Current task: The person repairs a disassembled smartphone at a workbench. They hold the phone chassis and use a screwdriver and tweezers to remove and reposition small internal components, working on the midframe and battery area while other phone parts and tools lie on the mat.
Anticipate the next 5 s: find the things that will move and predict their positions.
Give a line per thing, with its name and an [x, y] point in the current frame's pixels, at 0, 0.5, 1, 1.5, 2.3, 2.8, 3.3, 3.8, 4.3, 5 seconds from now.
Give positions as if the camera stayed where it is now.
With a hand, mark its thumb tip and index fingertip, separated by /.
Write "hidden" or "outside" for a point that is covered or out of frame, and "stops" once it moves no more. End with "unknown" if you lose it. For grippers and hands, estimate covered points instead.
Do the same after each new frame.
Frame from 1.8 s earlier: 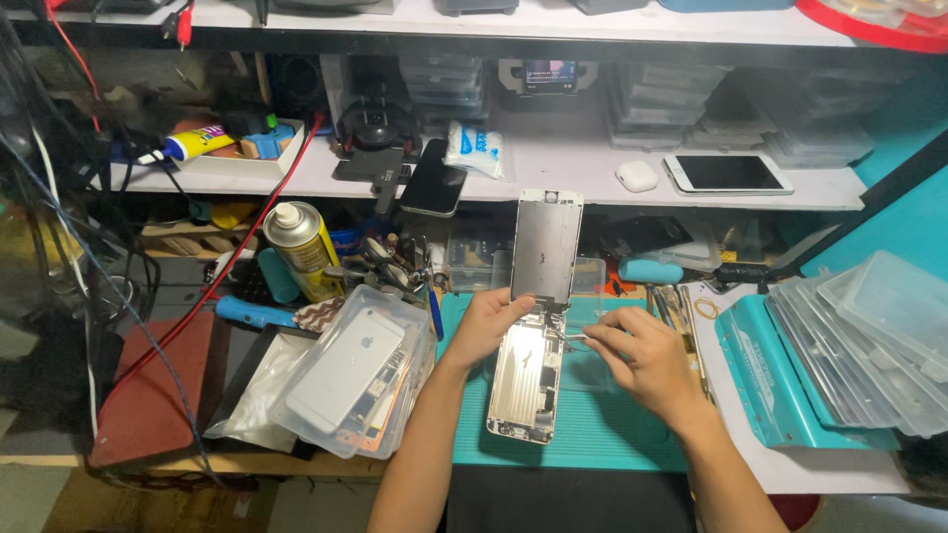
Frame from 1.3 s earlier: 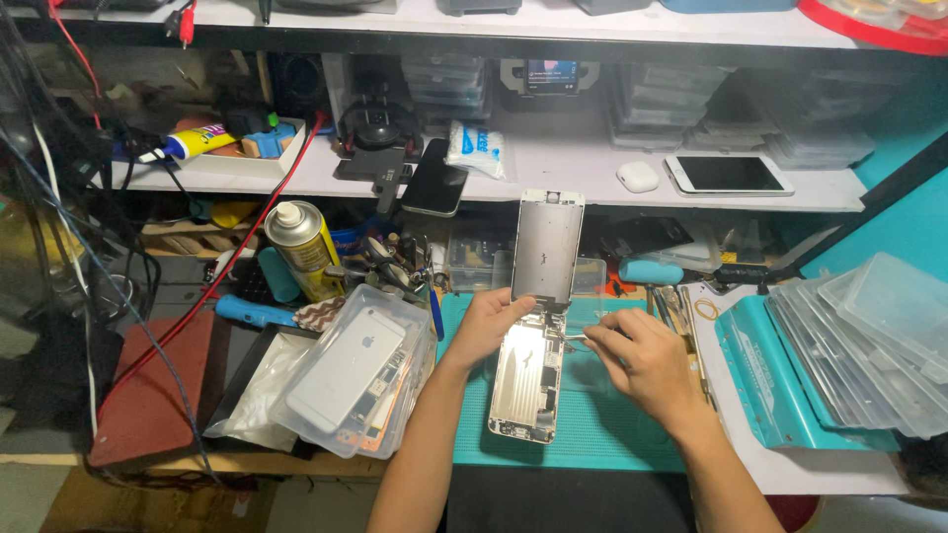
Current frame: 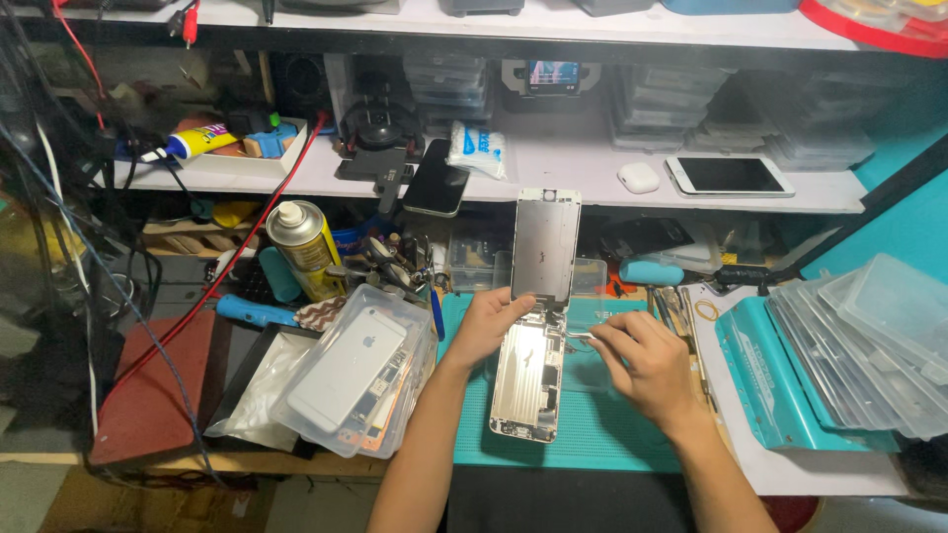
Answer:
open phone chassis: [527, 376] [496, 388] [502, 389] [544, 362] [644, 313] [678, 303] [674, 306] [606, 306] [544, 294] [560, 295]
white phone display assembly: [545, 246] [428, 282] [421, 303] [556, 219] [629, 220] [730, 265] [693, 267] [733, 273] stops
metal tweezers: [587, 338] [548, 349] [571, 342] [592, 356] [695, 312] [733, 315] [727, 306] [661, 305] [620, 290] [638, 302]
left hand: [534, 297]/[546, 299] [502, 308]/[514, 311] [499, 309]/[511, 310] [515, 286]/[522, 279] [502, 269]/[505, 273] [527, 273]/[521, 268] [521, 275]/[522, 249] [557, 298]/[560, 286] [540, 294]/[546, 277] [564, 305]/[562, 282]
right hand: [594, 341]/[597, 329] [553, 352]/[555, 340] [567, 350]/[572, 342] [566, 356]/[558, 365] [679, 320]/[666, 317] [715, 315]/[704, 310] [712, 316]/[698, 312] [644, 310]/[632, 317] [612, 302]/[593, 304] [613, 309]/[607, 299]

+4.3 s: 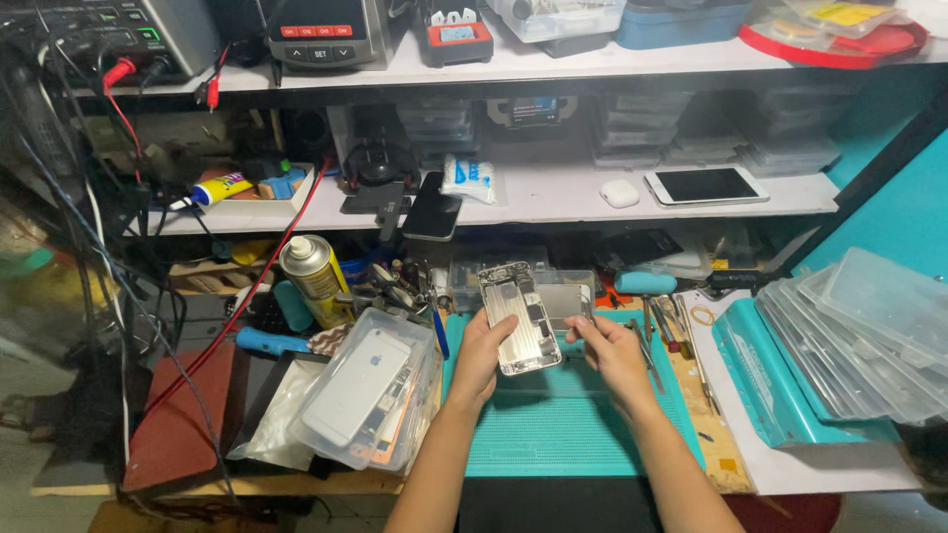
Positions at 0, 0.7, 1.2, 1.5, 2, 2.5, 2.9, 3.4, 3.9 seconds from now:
open phone chassis: [518, 317] [533, 316] [536, 318] [534, 318] [566, 356] [532, 310] [526, 316] [537, 319] [543, 328]
metal tweezers: [588, 308] [606, 319] [594, 323] [589, 331] [677, 312] [620, 316] [626, 326] [628, 341] [626, 322]
left hand: [514, 317]/[520, 301] [537, 325]/[535, 304] [540, 328]/[538, 310] [538, 326]/[537, 313] [552, 356]/[569, 339] [535, 322]/[536, 310] [529, 326]/[531, 312] [538, 327]/[541, 313] [543, 335]/[548, 321]
right hand: [581, 320]/[566, 322] [583, 326]/[579, 317] [572, 335]/[572, 316] [570, 334]/[570, 324] [657, 312]/[648, 308] [610, 327]/[604, 314] [618, 340]/[626, 330] [613, 348]/[623, 337] [617, 324]/[614, 303]

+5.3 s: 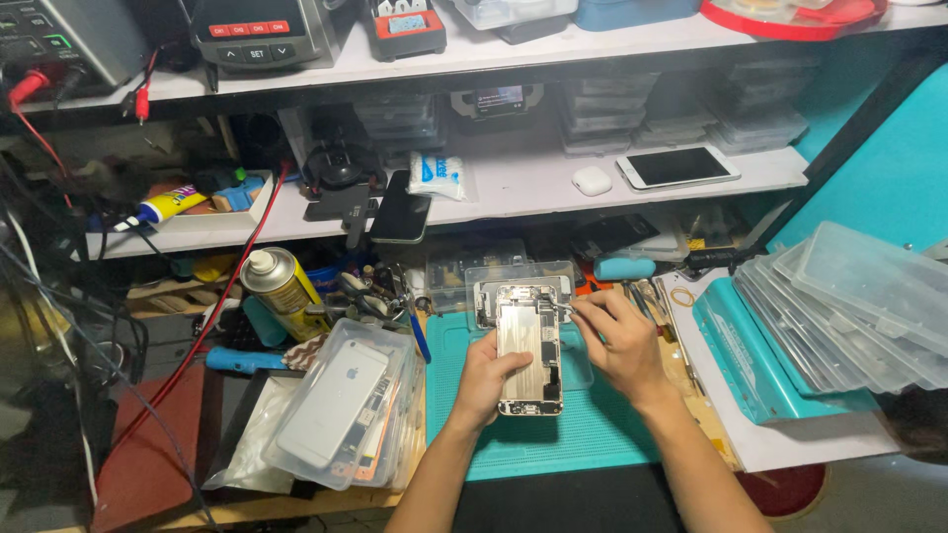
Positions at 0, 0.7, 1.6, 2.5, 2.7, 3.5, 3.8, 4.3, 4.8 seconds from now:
open phone chassis: [529, 351] [531, 348] [526, 341] [531, 336] [511, 327] [450, 318] [469, 323] [546, 317] [543, 336]
metal tweezers: [582, 315] [578, 311] [559, 309] [560, 299] [573, 293] [524, 337] [551, 328] [595, 296] [570, 300]
left hand: [527, 354]/[535, 334] [533, 353]/[534, 339] [528, 342]/[528, 322] [531, 339]/[534, 319] [510, 327]/[510, 305] [449, 337]/[426, 309] [467, 335]/[452, 304] [539, 329]/[541, 299] [537, 321]/[539, 303]
right hand: [576, 317]/[575, 301] [571, 309]/[570, 300] [560, 318]/[557, 299] [571, 319]/[564, 293] [587, 312]/[581, 290] [524, 342]/[520, 336] [548, 335]/[550, 324] [578, 308]/[576, 305] [568, 309]/[565, 288]

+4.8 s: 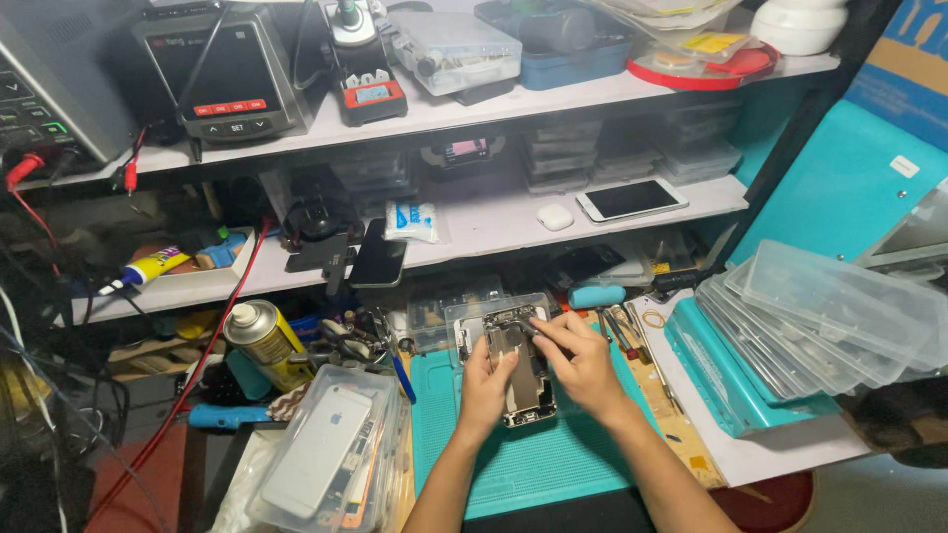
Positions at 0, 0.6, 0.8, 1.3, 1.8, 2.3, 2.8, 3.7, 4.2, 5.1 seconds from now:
open phone chassis: [520, 367] [519, 370] [519, 372] [517, 379] [519, 383] [520, 383] [514, 381] [514, 383] [513, 385] [499, 379]
metal tweezers: [541, 330] [530, 336] [530, 336] [526, 341] [529, 343] [530, 344] [522, 345] [521, 344] [522, 345] [579, 322]
left hand: [513, 353]/[514, 335] [514, 357]/[511, 344] [510, 355]/[508, 348] [498, 342]/[501, 355] [501, 344]/[501, 362] [501, 342]/[502, 361] [495, 347]/[496, 363] [496, 345]/[494, 365] [497, 346]/[493, 366] [467, 342]/[482, 341]
right hand: [540, 339]/[535, 319] [535, 341]/[533, 329] [535, 343]/[533, 330] [531, 347]/[530, 335] [535, 349]/[533, 337] [537, 350]/[534, 336] [529, 352]/[527, 339] [528, 352]/[526, 338] [528, 353]/[526, 340] [580, 332]/[583, 317]

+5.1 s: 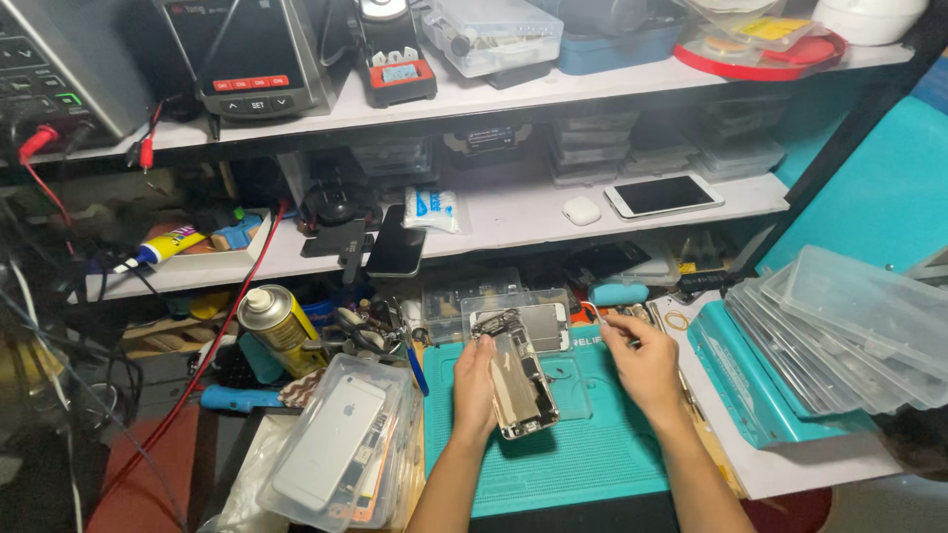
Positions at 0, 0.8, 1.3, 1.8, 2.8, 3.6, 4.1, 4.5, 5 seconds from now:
open phone chassis: [517, 375] [512, 364] [513, 364] [509, 358] [501, 342] [498, 361] stops
metal tweezers: [604, 321] [604, 386] [604, 386] [604, 386] [604, 386] [604, 386] [604, 386] [601, 367] [574, 343]
bronze precision screwdriver: hidden [615, 352] [621, 364] [616, 348] [611, 326] [610, 349] [611, 368] stops
left hand: [485, 336]/[501, 335] [498, 352]/[499, 333] [501, 357]/[499, 334] [500, 353]/[499, 333] [494, 340]/[498, 337] [500, 350]/[500, 335] stops
right hand: [604, 331]/[607, 315] [616, 365]/[628, 352] [635, 350]/[636, 349] [618, 349]/[616, 342] [615, 331]/[615, 326] [617, 368]/[633, 372] [615, 370]/[633, 371] [598, 380]/[605, 364] [571, 355]/[566, 332]

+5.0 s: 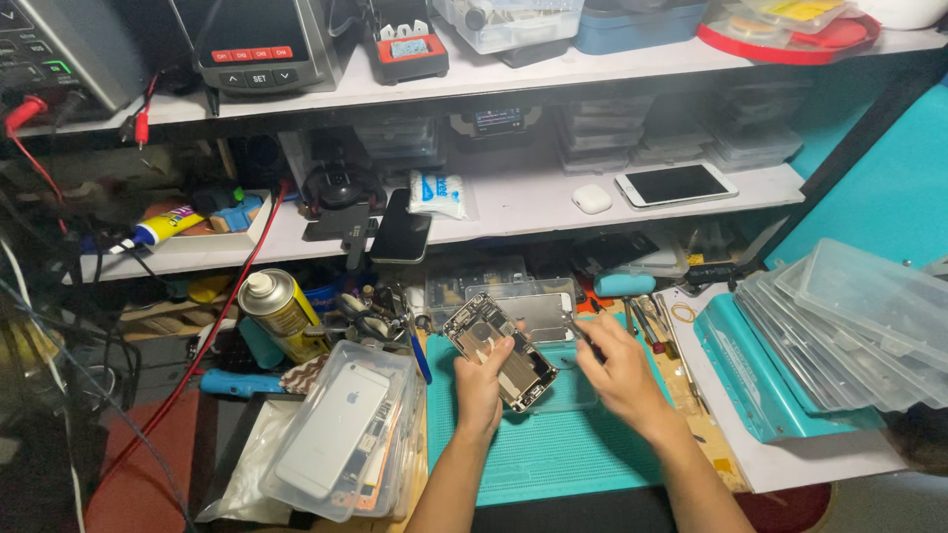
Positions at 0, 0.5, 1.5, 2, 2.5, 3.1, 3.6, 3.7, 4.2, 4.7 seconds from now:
metal tweezers: [584, 333] [544, 340] [536, 339] [539, 338] [536, 338] [530, 346] [546, 340] [547, 339] [541, 340] [633, 306]
left hand: [510, 340]/[511, 323] [510, 342]/[514, 330] [507, 338]/[512, 325] [509, 339]/[512, 330] [505, 339]/[507, 330] [504, 339]/[505, 334] [501, 338]/[496, 327] [502, 339]/[498, 327] [509, 338]/[507, 331] [484, 334]/[478, 325]
right hand: [580, 345]/[575, 322] [551, 357]/[540, 328] [546, 364]/[531, 335] [547, 362]/[534, 332] [544, 358]/[531, 331] [539, 367]/[526, 337] [548, 347]/[547, 328] [548, 349]/[547, 333] [547, 350]/[547, 333] [638, 315]/[637, 311]

